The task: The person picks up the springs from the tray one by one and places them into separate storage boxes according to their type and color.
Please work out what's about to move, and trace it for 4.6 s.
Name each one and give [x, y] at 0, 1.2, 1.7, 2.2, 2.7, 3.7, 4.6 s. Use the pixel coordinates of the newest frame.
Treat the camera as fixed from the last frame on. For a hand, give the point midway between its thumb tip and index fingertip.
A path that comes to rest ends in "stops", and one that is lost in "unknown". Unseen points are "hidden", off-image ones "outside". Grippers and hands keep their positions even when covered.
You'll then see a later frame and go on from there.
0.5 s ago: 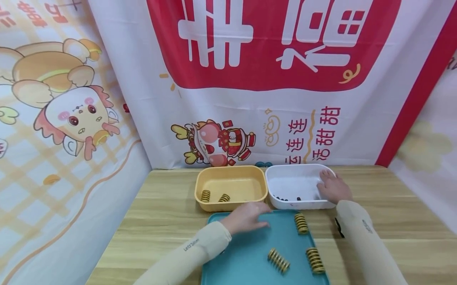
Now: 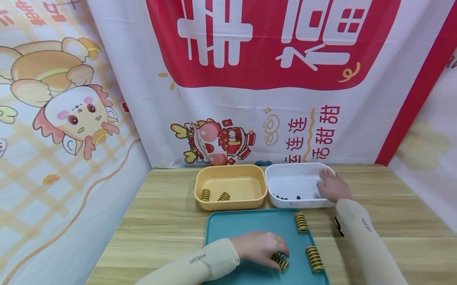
yellow coil spring: [280, 260] [280, 263] [281, 262] [279, 260] [279, 253] [273, 235] [265, 215]
left hand: [282, 263] [279, 265] [280, 266] [279, 263] [278, 254] [274, 229] [263, 207]

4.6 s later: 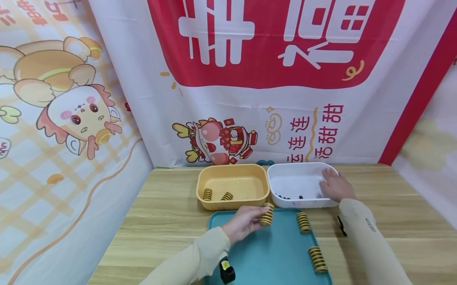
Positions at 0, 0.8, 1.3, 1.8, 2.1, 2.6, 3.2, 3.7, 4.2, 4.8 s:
yellow coil spring: [267, 215] [247, 188] [239, 186] [239, 192] [240, 195] stops
left hand: [265, 207] [247, 185] [239, 189] [236, 195] [236, 196] [238, 194] [281, 201] [303, 226] stops

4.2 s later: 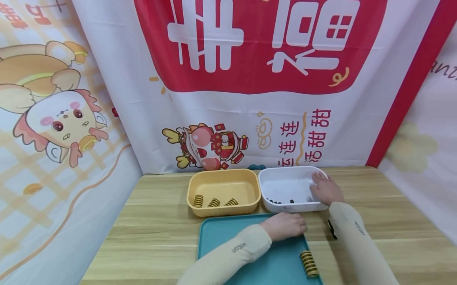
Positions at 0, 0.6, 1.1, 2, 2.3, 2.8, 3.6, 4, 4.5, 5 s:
yellow coil spring: [296, 229] [297, 231] [296, 230] [300, 221] [297, 215] [295, 209] [278, 199] [268, 192] [251, 190] [250, 198]
left hand: [297, 230] [294, 231] [291, 230] [297, 216] [295, 211] [292, 204] [276, 194] [267, 188] [251, 187] [247, 200]

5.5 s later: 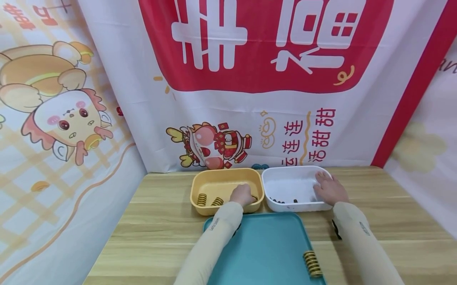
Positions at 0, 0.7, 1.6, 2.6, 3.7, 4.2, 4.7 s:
yellow coil spring: [313, 264] [313, 264] [315, 271] [308, 270] [303, 269] [297, 237] [289, 217]
left hand: [250, 199] [260, 192] [313, 273] [304, 272] [305, 270] [297, 229] [287, 208]

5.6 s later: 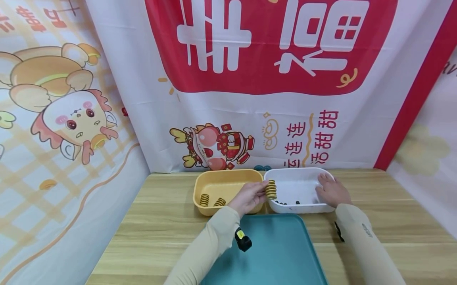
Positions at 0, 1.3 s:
yellow coil spring: [271, 189] [231, 187]
left hand: [266, 181] [234, 184]

